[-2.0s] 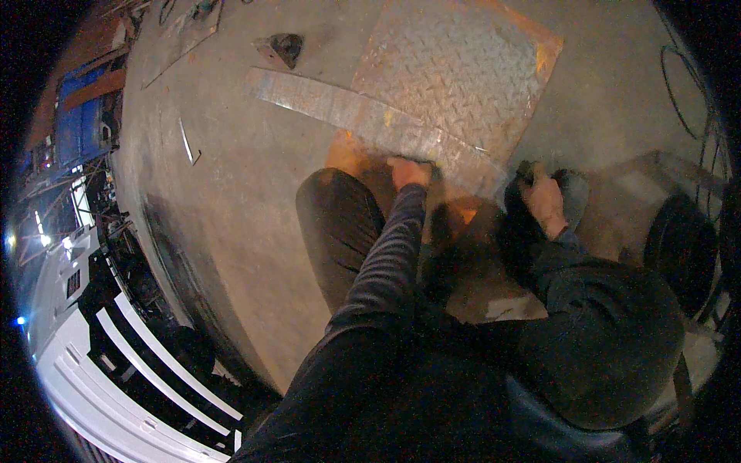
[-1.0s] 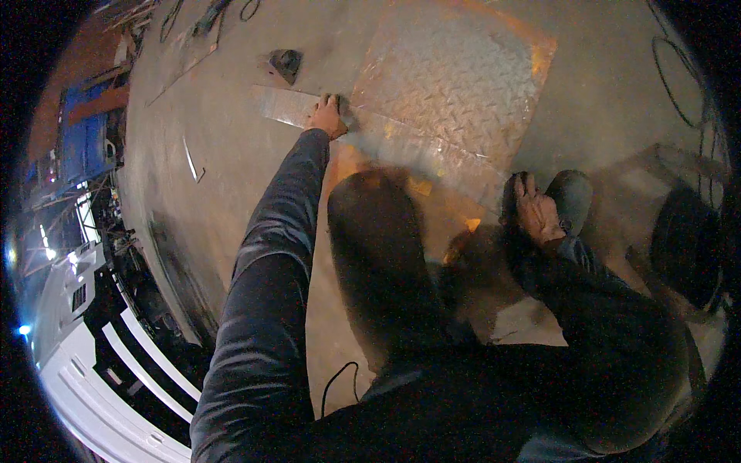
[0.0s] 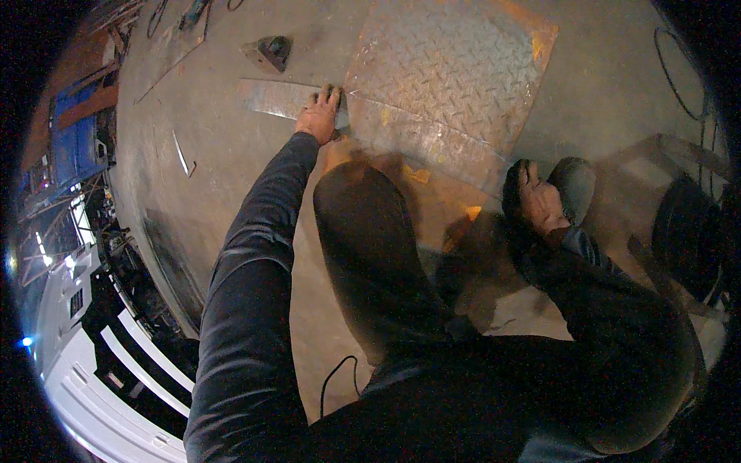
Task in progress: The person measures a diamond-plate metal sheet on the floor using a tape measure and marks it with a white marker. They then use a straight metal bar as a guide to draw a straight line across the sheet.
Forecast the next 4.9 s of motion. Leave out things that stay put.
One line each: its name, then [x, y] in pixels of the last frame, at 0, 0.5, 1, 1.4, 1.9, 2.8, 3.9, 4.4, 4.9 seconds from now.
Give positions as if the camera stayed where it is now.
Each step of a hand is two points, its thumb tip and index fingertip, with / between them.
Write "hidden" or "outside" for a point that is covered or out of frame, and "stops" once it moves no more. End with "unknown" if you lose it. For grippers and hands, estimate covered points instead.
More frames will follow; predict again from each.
left hand: [340, 132]/[335, 86] [339, 133]/[338, 88] [339, 130]/[337, 87] [340, 132]/[335, 87] [338, 131]/[338, 86] [342, 126]/[344, 82] [340, 130]/[339, 86] [340, 132]/[340, 88] [375, 130]/[340, 96]
right hand: [527, 190]/[523, 164] [523, 188]/[522, 170] [527, 189]/[522, 166] [513, 203]/[522, 187] [527, 197]/[524, 168] [518, 203]/[519, 175] [529, 188]/[525, 169] [521, 193]/[528, 175] [566, 140]/[554, 110]

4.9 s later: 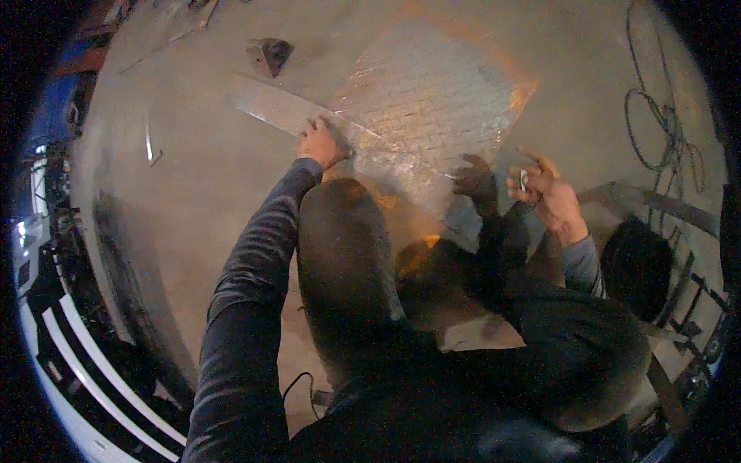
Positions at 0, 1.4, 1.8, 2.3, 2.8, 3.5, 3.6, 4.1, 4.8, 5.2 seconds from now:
white chalk marker: [523, 179] [336, 108] [353, 111] [373, 115] [394, 121] [338, 107] [339, 108] [411, 115] [570, 161] [703, 241]
left hand: [348, 154]/[323, 115] [361, 148]/[326, 124] [351, 146]/[326, 124] [358, 153]/[330, 122] [358, 150]/[328, 123] [350, 145]/[326, 123] [351, 146]/[327, 124] [356, 149]/[323, 123] [366, 152]/[327, 120] [359, 153]/[338, 123]
right hand: [527, 179]/[519, 154] [336, 108]/[334, 100] [392, 134]/[383, 128] [507, 194]/[507, 184] [395, 122]/[395, 114] [340, 106]/[336, 98] [341, 107]/[337, 99] [399, 146]/[393, 138] [584, 174]/[576, 153] [712, 265]/[715, 250]

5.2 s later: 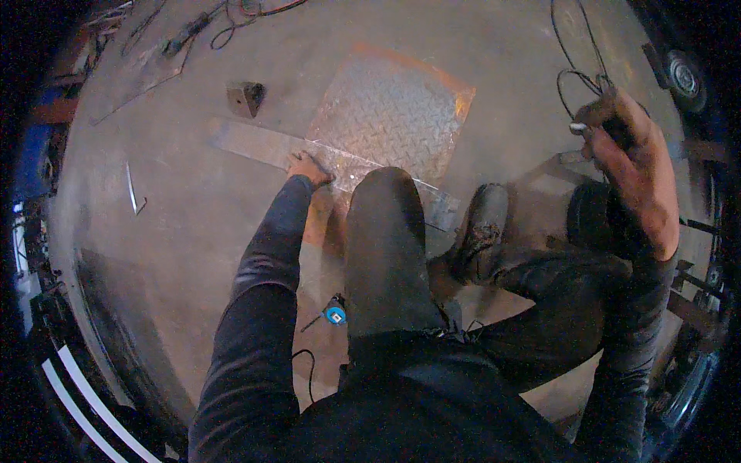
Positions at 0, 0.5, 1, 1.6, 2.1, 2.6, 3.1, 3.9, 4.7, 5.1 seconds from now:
flat metal bar: [329, 166] [329, 166] [314, 166] [310, 164] [312, 152] [234, 125] [205, 181] [180, 194] stops
rusty diamond-plate metal sheet: [384, 146] [384, 146] [384, 146] [384, 146] [384, 146] [384, 146] [384, 146] [369, 145] [371, 147] [375, 146]
white chalk marker: [578, 127] [543, 93] [538, 96] [516, 106] [538, 95] [555, 90] [583, 108] [605, 112] [565, 69] [532, 61]
left hand: [326, 177]/[304, 155] [456, 186]/[455, 179] [452, 217]/[457, 202] [453, 219]/[458, 207] [443, 194]/[446, 186] [317, 159]/[338, 126] [255, 260]/[256, 241] [300, 196]/[274, 191] [296, 216]/[277, 214] [289, 214]/[277, 215]
right hand: [593, 137]/[591, 128] [558, 98]/[535, 80] [558, 98]/[543, 84] [544, 108]/[525, 96] [561, 98]/[544, 84] [582, 96]/[563, 83] [604, 114]/[588, 90] [623, 118]/[611, 105] [581, 78]/[565, 64] [551, 68]/[529, 48]

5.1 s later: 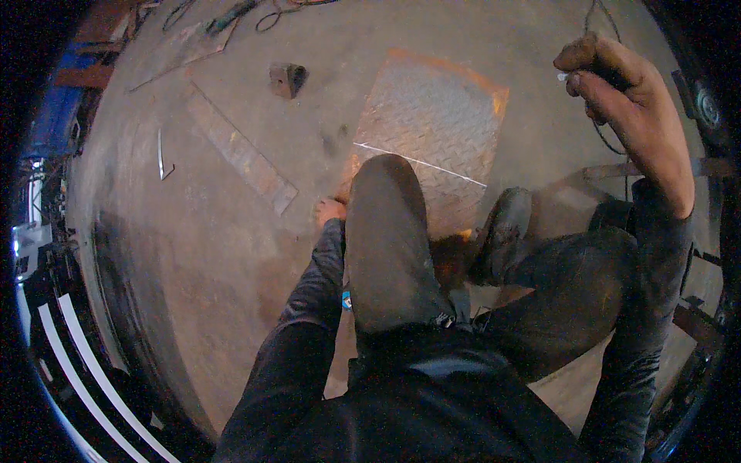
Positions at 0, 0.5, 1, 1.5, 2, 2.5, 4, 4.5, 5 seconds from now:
rusty diamond-plate metal sheet: [424, 148] [410, 153] [380, 138] [398, 140] [404, 175] stops
white chalk marker: [563, 78] [525, 67] [580, 86] [583, 96] [598, 155] [585, 140] [593, 123] [499, 189] [430, 243]
left hand: [332, 200]/[320, 199] [333, 212]/[329, 213] [348, 215]/[344, 212] [350, 217]/[340, 212] [338, 226]/[328, 221] [387, 261]/[385, 262] [354, 241]/[349, 243] [354, 241]/[345, 245] [340, 254]/[332, 257]
right hand: [575, 83]/[562, 69] [541, 72]/[526, 60] [592, 88]/[584, 80] [594, 99]/[587, 91] [607, 160]/[601, 143] [592, 143]/[584, 135] [594, 130]/[585, 118] [491, 192]/[493, 193] [430, 243]/[434, 245]

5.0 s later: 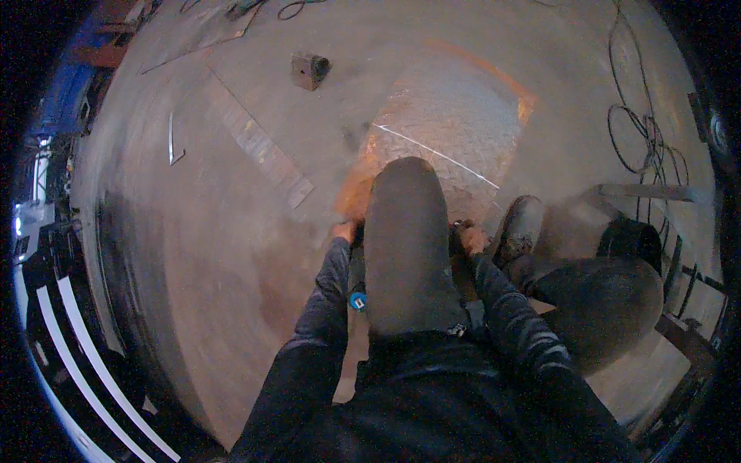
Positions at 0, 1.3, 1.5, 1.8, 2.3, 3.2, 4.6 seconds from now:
rusty diamond-plate metal sheet: [440, 139] [440, 139] [440, 139] [440, 139] [440, 139] [440, 139] [457, 138]
white chalk marker: [459, 223] [484, 185] [490, 175] [475, 182] [556, 188] [677, 212] [554, 114]
left hand: [361, 220]/[353, 221] [383, 227]/[369, 221] [384, 250]/[365, 237] [389, 249]/[371, 235] [390, 251]/[370, 234] [389, 232]/[382, 228] [372, 253]/[366, 252]
right hand: [459, 223]/[463, 226] [478, 198]/[478, 198] [492, 179]/[487, 179] [483, 186]/[475, 174] [672, 259]/[679, 232] [676, 218]/[671, 204] [557, 117]/[560, 110]

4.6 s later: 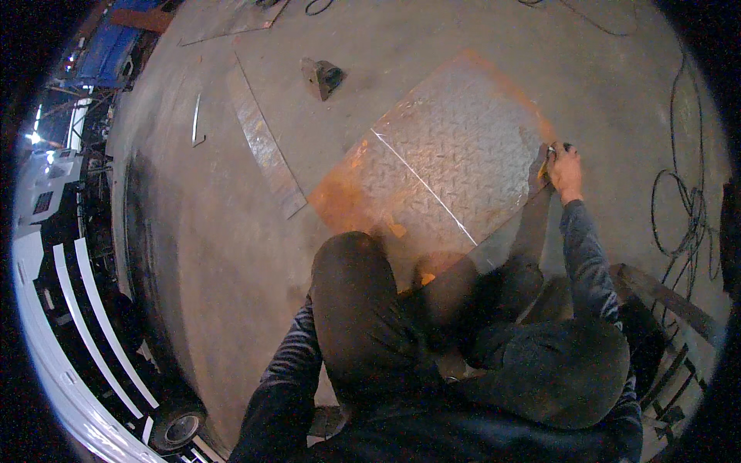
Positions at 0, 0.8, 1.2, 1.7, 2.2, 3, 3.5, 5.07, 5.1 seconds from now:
rusty diamond-plate metal sheet: [433, 168] [436, 181] [461, 169] [433, 170] [431, 157] stops
white chalk marker: [552, 148] [581, 159] [562, 201] [521, 269] [592, 353] hidden hidden hidden hidden
blue tape measure: [332, 322] [332, 322] [332, 322] [332, 322] [332, 322] [336, 312] [338, 307] [369, 194] [374, 187]
left hand: [334, 277]/[330, 274] [336, 258]/[333, 255] [342, 158]/[344, 160] [300, 222]/[290, 217] [346, 292]/[338, 278] [344, 312]/[331, 294] [349, 306]/[336, 288] [421, 220]/[406, 185] [423, 216]/[407, 184]
right hand: [555, 151]/[560, 144] [581, 159]/[578, 162] [589, 229]/[585, 231] [515, 268]/[511, 272] [594, 357]/[597, 341] [608, 379]/[620, 347] [631, 389]/[643, 349] [418, 190]/[420, 185] [419, 188]/[421, 181]

